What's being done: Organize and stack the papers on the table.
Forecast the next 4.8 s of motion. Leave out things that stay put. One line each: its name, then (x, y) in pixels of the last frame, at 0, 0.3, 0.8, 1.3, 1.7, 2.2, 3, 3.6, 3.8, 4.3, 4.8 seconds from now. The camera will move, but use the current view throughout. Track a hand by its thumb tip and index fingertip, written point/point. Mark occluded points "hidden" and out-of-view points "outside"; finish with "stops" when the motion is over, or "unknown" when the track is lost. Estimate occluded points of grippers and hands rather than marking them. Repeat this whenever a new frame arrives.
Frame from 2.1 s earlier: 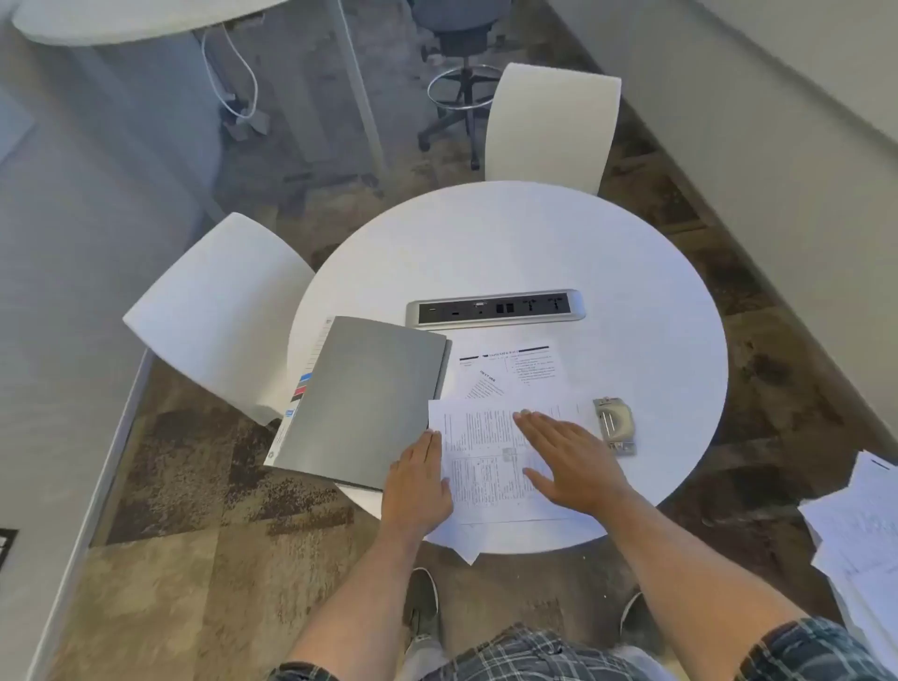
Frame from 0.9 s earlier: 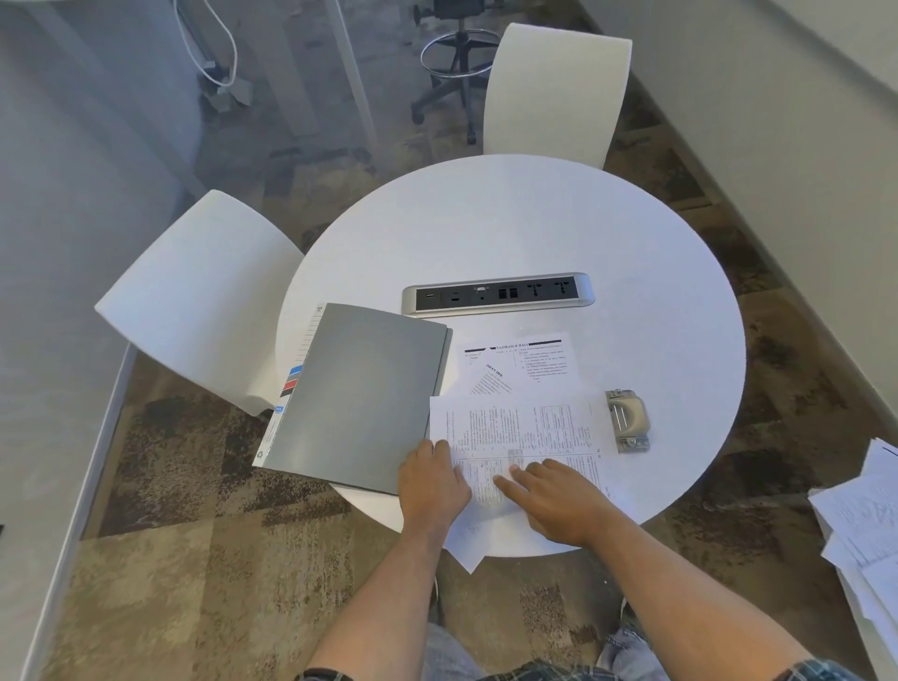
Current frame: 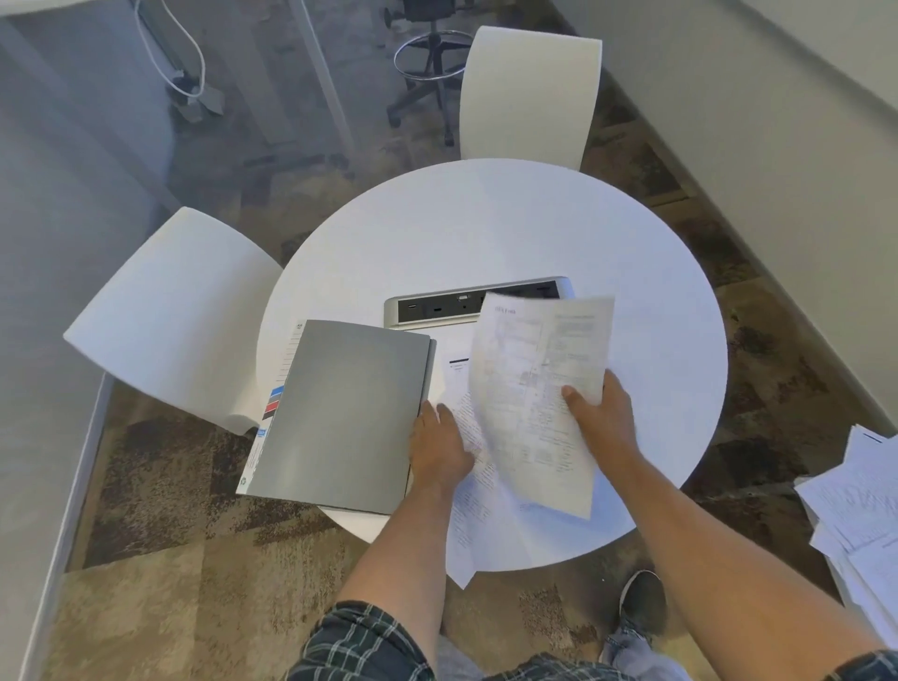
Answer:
densely printed paper sheet: (540, 400) (539, 451) (540, 451) (547, 434) (525, 423) (502, 447) (494, 458) (488, 452) (479, 448) (467, 458) (427, 369)
white printed paper sheet: (474, 484) (463, 477) (463, 485) (470, 445) (447, 477) hidden hidden hidden hidden hidden hidden
printed paper with black header bars: (456, 368) (456, 368) (456, 368) (456, 368) (456, 368) (486, 362) (523, 356) (532, 373) (536, 360) (558, 312) (500, 394)
left hand: (468, 451)/(437, 408) (475, 444)/(433, 389) (454, 413)/(444, 408) (460, 384)/(458, 389) (446, 402)/(450, 409) (464, 411)/(460, 410) (451, 440)/(457, 430) (439, 441)/(447, 437) (435, 433)/(443, 430) (420, 432)/(430, 428) (449, 423)/(450, 408)
right hand: (569, 388)/(578, 374) (579, 443)/(572, 421) (578, 447)/(572, 428) (577, 423)/(574, 411) (565, 404)/(562, 408) (532, 429)/(541, 395) (551, 440)/(573, 419) (574, 396)/(574, 402) (590, 380)/(585, 392) (613, 358)/(608, 370) (549, 407)/(562, 418)

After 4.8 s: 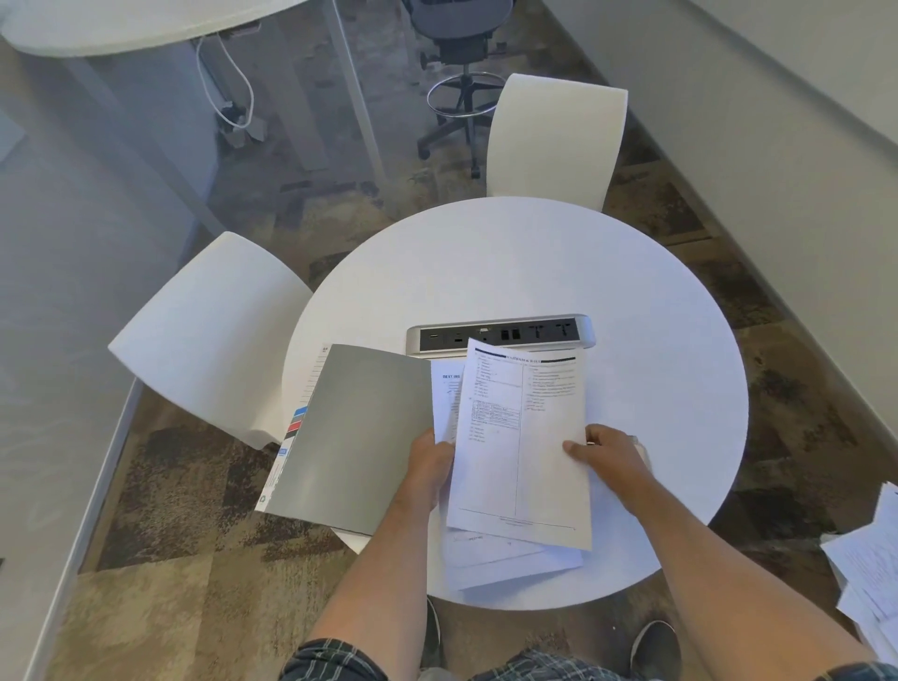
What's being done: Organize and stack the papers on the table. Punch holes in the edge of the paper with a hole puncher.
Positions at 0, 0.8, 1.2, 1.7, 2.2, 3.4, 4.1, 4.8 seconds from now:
printed paper with black header bars: (522, 444) (515, 445) (507, 412) (520, 428) (527, 427) (525, 462) (519, 471) (527, 468)
metal hole puncher: (640, 452) (640, 452) (640, 452) (640, 452) (640, 452) (640, 452) (640, 452) (629, 467)
left hand: (464, 455)/(467, 441) (458, 431)/(481, 428) (485, 410)/(475, 391) (490, 453)/(479, 427) (498, 457)/(491, 430) (473, 475)/(478, 468) (466, 491)/(459, 495) (479, 484)/(454, 485)
right hand: (564, 446)/(577, 458) (553, 449)/(570, 424) (546, 417)/(549, 392) (553, 449)/(560, 432) (552, 462)/(564, 423) (578, 454)/(576, 453) (589, 477)/(585, 461) (640, 463)/(639, 472)

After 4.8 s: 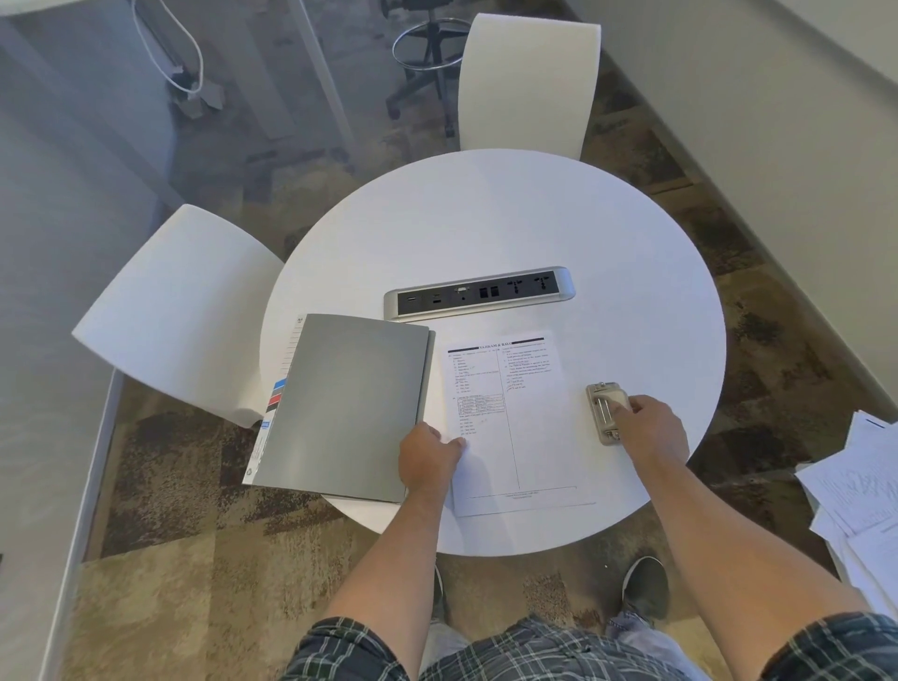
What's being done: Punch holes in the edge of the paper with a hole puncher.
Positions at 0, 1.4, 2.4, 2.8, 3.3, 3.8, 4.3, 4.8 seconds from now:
metal hole puncher: (609, 411) (602, 408) (606, 407) (606, 407) (606, 407) (606, 406) (596, 406) (589, 405)
left hand: (464, 441)/(440, 443) (508, 446)/(456, 427) (495, 454)/(461, 436) (493, 454)/(463, 439) (479, 413)/(459, 422) (475, 433)/(468, 435) stops
right hand: (620, 408)/(620, 417) (607, 408)/(610, 417) (554, 455)/(587, 443) (549, 439)/(570, 445) (563, 424)/(563, 421) (611, 396)/(623, 393) (611, 391)/(607, 391) (601, 396)/(594, 406)

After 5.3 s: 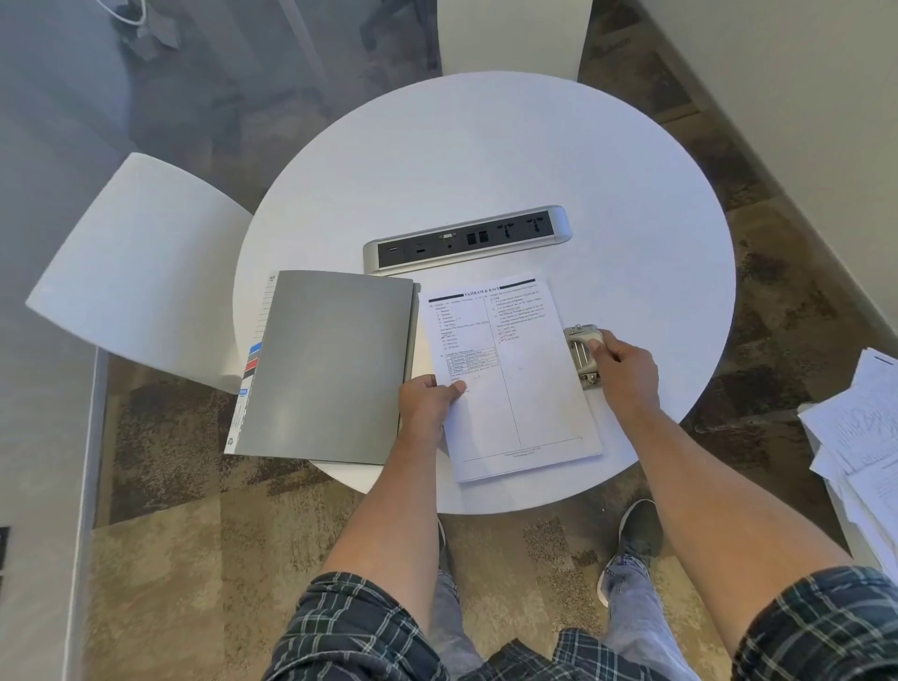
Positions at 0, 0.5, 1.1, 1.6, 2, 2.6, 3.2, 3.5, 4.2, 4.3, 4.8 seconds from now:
printed paper with black header bars: (505, 375) (514, 374) (507, 383) (507, 381) (506, 381) (508, 379) (508, 376) (507, 375) (517, 372) (518, 371) (523, 365)
left hand: (465, 390)/(458, 388) (475, 386)/(468, 388) (466, 396)/(460, 389) (466, 395)/(460, 387) (466, 394)/(461, 384) (466, 391)/(461, 383) (463, 392)/(459, 382) (465, 392)/(461, 383) (477, 386)/(473, 380) (477, 385)/(474, 377) (479, 369)/(478, 367)
right hand: (598, 345)/(588, 348) (595, 342)/(583, 331) (594, 340)/(586, 328) (595, 339)/(586, 327) (594, 339)/(587, 327) (594, 339)/(587, 327) (594, 340)/(588, 328) (593, 339)/(586, 327) (593, 340)/(589, 329) (593, 340)/(589, 331) (601, 338)/(591, 337)

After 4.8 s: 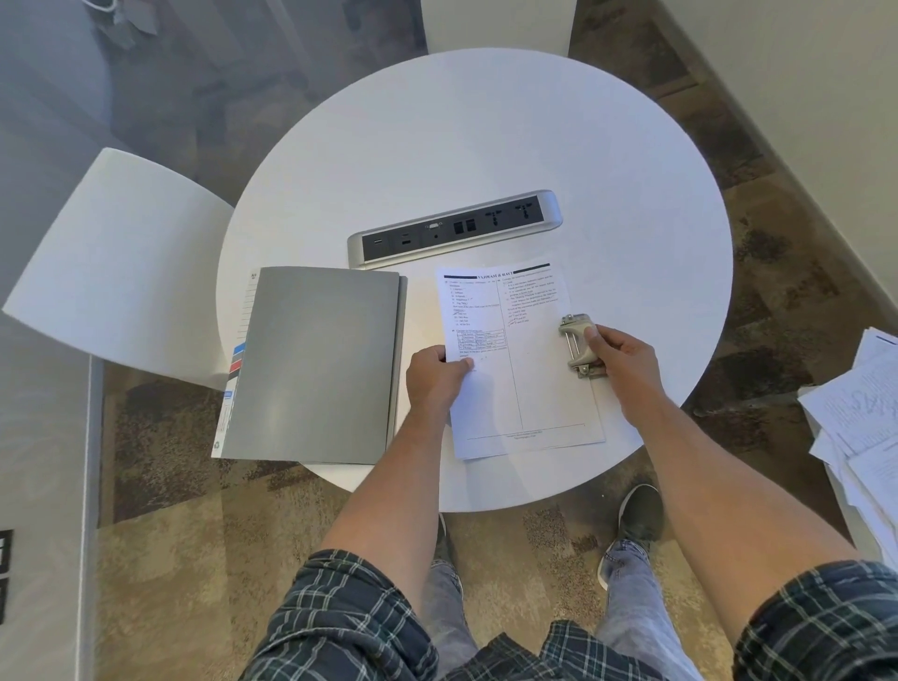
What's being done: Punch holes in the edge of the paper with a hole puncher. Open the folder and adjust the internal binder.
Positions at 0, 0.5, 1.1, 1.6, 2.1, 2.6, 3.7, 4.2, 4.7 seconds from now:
printed paper with black header bars: (514, 358) (514, 357) (514, 357) (513, 358) (514, 358) (510, 358) (513, 359) (541, 358) (549, 352)
metal hole puncher: (584, 345) (583, 344) (582, 344) (582, 345) (581, 345) (577, 343) (608, 337) (638, 328) (638, 329)
left hand: (468, 364)/(467, 361) (452, 356)/(447, 360) (453, 363)/(447, 367) (455, 362)/(447, 366) (454, 362)/(448, 367) (455, 362)/(448, 367) (455, 362)/(449, 367) (480, 360)/(474, 364) (465, 356)/(456, 366)
right hand: (592, 329)/(582, 328) (590, 333)/(592, 339) (586, 333)/(609, 346) (587, 332)/(610, 349) (587, 335)/(615, 351) (579, 331)/(614, 345) (624, 326)/(626, 344) (657, 318)/(671, 316) (504, 384)/(484, 359)

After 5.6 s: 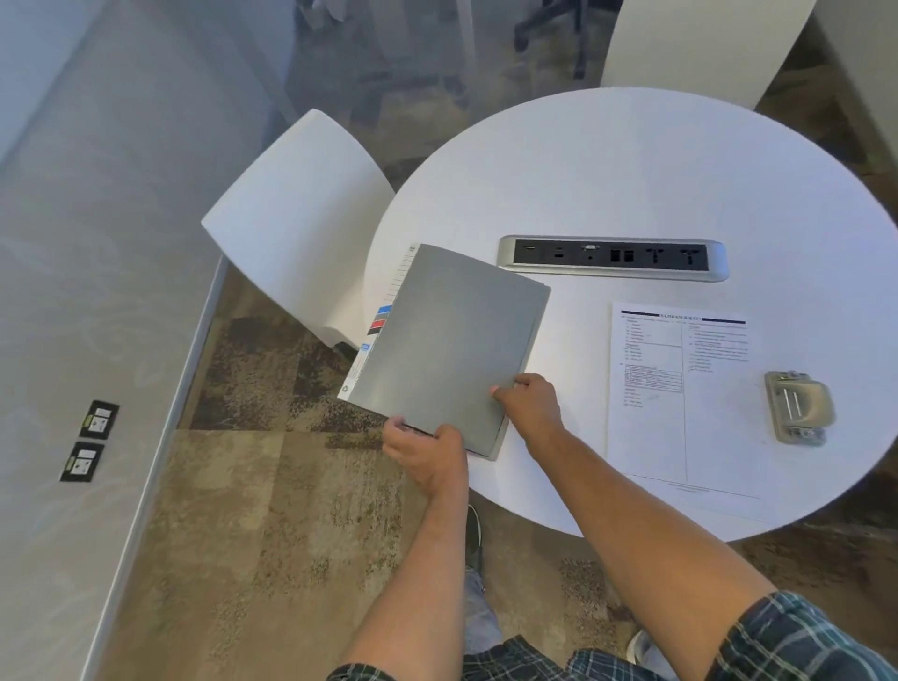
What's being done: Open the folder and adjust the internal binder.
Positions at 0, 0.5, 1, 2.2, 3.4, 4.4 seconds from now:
gray ring binder folder: (450, 345) (472, 343) (510, 348) (447, 357) stops
left hand: (444, 436)/(408, 418) (464, 421)/(443, 411) (466, 440)/(442, 410) (353, 422)/(300, 431) (438, 415)/(450, 367) (452, 411)/(454, 383)
right hand: (493, 390)/(511, 383) (520, 362)/(527, 372) (571, 328)/(558, 367) (488, 430)/(482, 367) (494, 420)/(462, 359) (450, 410)/(462, 379)

